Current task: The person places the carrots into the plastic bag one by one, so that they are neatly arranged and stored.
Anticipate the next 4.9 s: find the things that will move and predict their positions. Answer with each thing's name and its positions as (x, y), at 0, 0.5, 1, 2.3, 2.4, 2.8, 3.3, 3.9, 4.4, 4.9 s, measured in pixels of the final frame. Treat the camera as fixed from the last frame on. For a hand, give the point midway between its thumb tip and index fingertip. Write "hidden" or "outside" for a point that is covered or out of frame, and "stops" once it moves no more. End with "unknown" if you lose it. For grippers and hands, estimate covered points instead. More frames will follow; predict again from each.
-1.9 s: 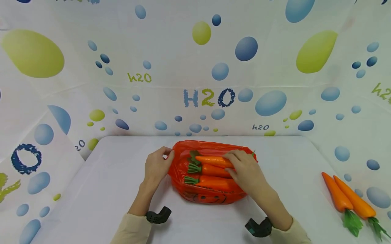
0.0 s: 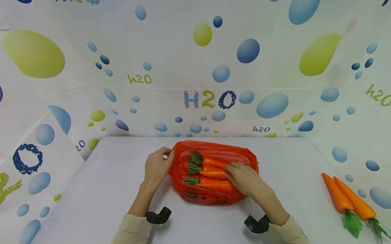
right hand: (220, 174) (222, 171) (232, 163) (242, 158) stops

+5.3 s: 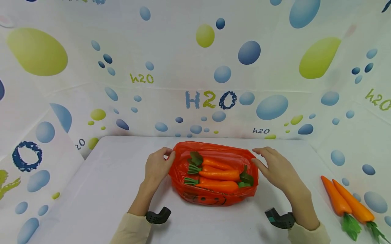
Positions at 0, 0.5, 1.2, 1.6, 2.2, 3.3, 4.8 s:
right hand: (248, 157) (259, 153) (274, 149) (280, 148) (289, 149) (290, 150) (283, 150)

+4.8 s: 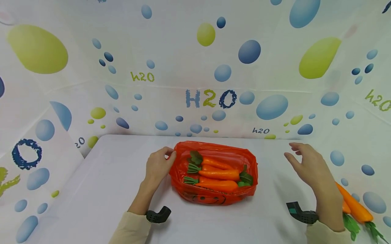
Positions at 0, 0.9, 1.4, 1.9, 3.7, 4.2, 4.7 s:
orange carrot with green leaves: (345, 206) (345, 206) (345, 206) (345, 206) (331, 197) (329, 193) (324, 184)
right hand: (283, 150) (302, 154) (312, 160) (319, 165) (321, 191) (319, 186) (315, 177)

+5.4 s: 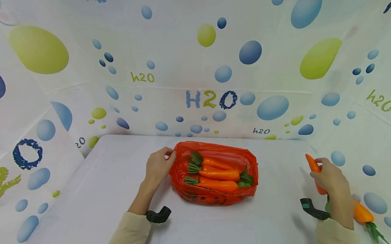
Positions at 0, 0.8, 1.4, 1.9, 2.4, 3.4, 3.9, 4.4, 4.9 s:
orange carrot with green leaves: (318, 176) (314, 173) (311, 171) (308, 170) (306, 168) (281, 154) (267, 151) (253, 151) (246, 151)
right hand: (310, 168) (307, 165) (303, 164) (299, 163) (297, 161) (271, 152) (259, 150) (245, 151) (238, 152)

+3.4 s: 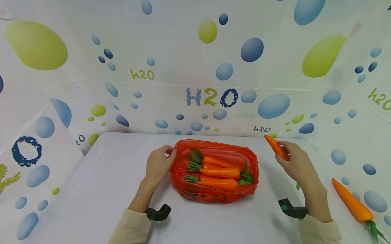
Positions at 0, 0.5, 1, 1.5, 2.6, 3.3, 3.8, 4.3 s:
orange carrot with green leaves: (282, 152) (268, 150) (254, 149) (246, 149) (241, 150) (219, 159) (213, 163) (214, 164)
right hand: (272, 151) (259, 148) (246, 149) (239, 150) (234, 151) (212, 162) (207, 166) (208, 167)

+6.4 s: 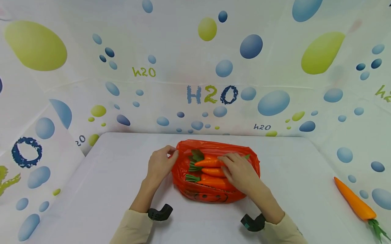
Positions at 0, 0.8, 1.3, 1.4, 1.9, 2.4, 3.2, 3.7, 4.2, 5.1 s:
right hand: (215, 164) (231, 155) (241, 151) (241, 150) (244, 147) (244, 145) (242, 146) (248, 143) (256, 143) (281, 140)

